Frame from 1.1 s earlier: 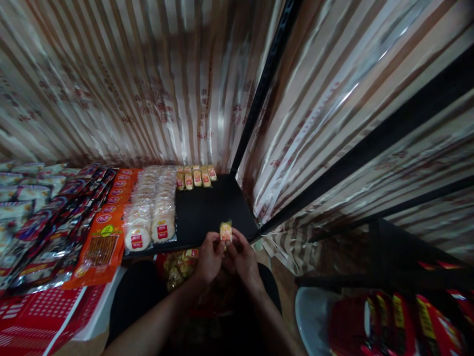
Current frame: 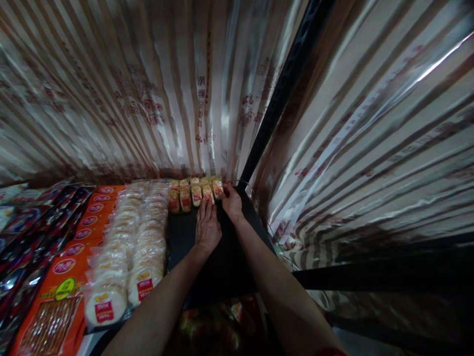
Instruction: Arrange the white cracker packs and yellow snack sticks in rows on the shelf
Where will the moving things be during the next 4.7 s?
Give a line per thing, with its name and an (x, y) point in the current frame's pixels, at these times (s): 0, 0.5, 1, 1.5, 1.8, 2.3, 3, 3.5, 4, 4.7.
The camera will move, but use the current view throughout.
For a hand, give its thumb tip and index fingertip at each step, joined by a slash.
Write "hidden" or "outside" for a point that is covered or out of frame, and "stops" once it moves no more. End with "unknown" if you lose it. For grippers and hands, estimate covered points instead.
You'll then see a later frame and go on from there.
small yellow snack pack with red label: hidden hidden hidden hidden hidden hidden outside outside outside (210, 300)
left hand: (214, 220)/(216, 206) (214, 221)/(216, 204) (216, 220)/(220, 210) outside outside outside/(197, 345) outside outside (214, 352)/(207, 327) (206, 290)/(209, 267)
right hand: (222, 193)/(221, 185) (218, 195)/(217, 187) (230, 229)/(232, 216) outside outside outside/(202, 350) outside outside/(230, 337) unknown

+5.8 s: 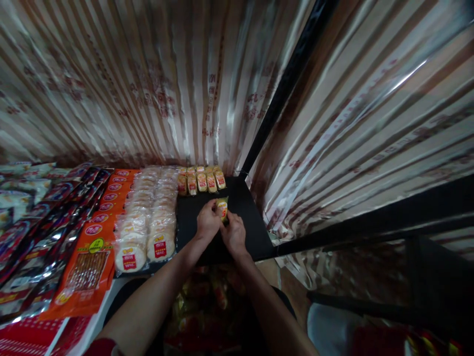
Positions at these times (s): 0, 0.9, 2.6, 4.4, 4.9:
small yellow snack pack with red label: (221, 209) (230, 174) (226, 176) stops
small yellow snack pack with red label: hidden hidden hidden (198, 291) (209, 303)
left hand: (220, 210)/(218, 201) (220, 198)/(224, 185) (221, 287)/(234, 282) (197, 296)/(195, 286) (205, 316)/(203, 303)
right hand: (221, 219)/(224, 212) (228, 181)/(235, 177) (222, 292)/(215, 284) (206, 292)/(206, 281) (208, 315)/(213, 303)

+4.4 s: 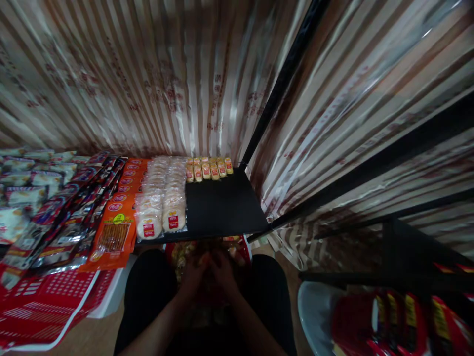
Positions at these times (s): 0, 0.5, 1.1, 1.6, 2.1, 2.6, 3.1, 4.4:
small yellow snack pack with red label: (205, 258) (217, 257) (205, 204) (196, 185) (191, 180) stops
left hand: (205, 262)/(202, 255) (213, 269)/(211, 262) (206, 226)/(205, 213) (201, 195)/(201, 190) (195, 189)/(194, 184) (195, 190)/(194, 184) (204, 201)/(203, 197) (218, 270)/(221, 267)
right hand: (212, 259)/(211, 252) (216, 268)/(219, 263) (206, 211)/(207, 204) (198, 189)/(198, 183) (195, 184)/(196, 178) (196, 187)/(195, 184) (209, 201)/(205, 195) (222, 264)/(222, 253)

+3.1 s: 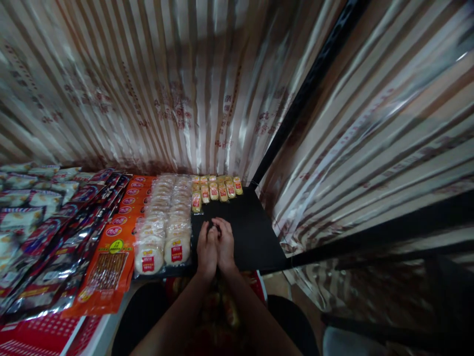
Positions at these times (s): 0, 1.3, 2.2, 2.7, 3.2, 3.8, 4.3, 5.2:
small yellow snack pack with red label: hidden hidden (220, 333) (218, 327) (226, 291) (220, 223) (210, 203) (206, 200)
left hand: (211, 230)/(209, 223) (226, 317)/(229, 313) (217, 324)/(221, 322) (217, 311)/(221, 314) (209, 268)/(220, 289) (223, 238)/(220, 235) unknown
right hand: (216, 230)/(212, 222) (231, 309)/(230, 293) (233, 327)/(235, 301) (229, 330)/(226, 304) (231, 297)/(226, 278) (223, 232)/(224, 227) (213, 208)/(213, 205) (209, 206)/(211, 204)

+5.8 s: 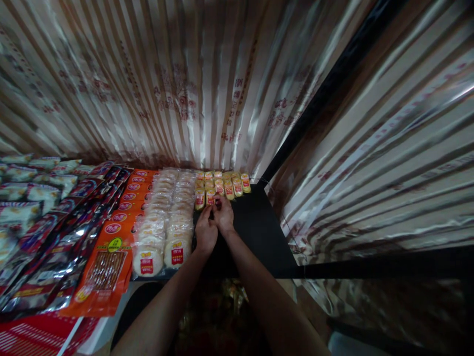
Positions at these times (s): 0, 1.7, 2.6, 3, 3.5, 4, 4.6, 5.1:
small yellow snack pack with red label: hidden hidden hidden (231, 291) (229, 243) (227, 210) (221, 196) (221, 196)
left hand: (210, 221)/(213, 206) (206, 299)/(206, 293) (218, 312)/(222, 303) (231, 295)/(231, 274) (220, 255)/(225, 245) (221, 221)/(222, 211) (216, 215)/(217, 204) (216, 217)/(217, 205)

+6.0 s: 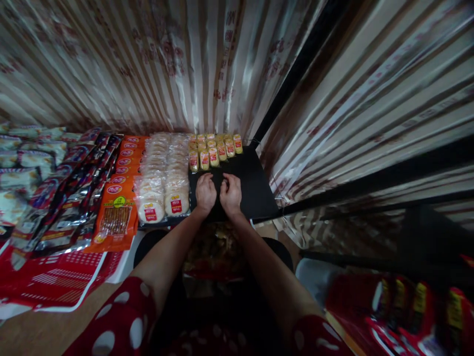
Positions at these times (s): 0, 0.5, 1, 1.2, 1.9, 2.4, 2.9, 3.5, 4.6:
small yellow snack pack with red label: hidden hidden hidden (219, 252) (234, 212) (236, 175) (229, 155) (225, 153) (224, 158)
left hand: (210, 181)/(214, 176) (213, 255)/(217, 253) unknown
right hand: (225, 183)/(222, 175) (224, 258)/(218, 256) (226, 261)/(222, 257) (225, 256)/(224, 250) (231, 217)/(234, 204) (235, 182)/(237, 173) (227, 162)/(233, 155) (226, 163)/(228, 155) (233, 200)/(228, 191)

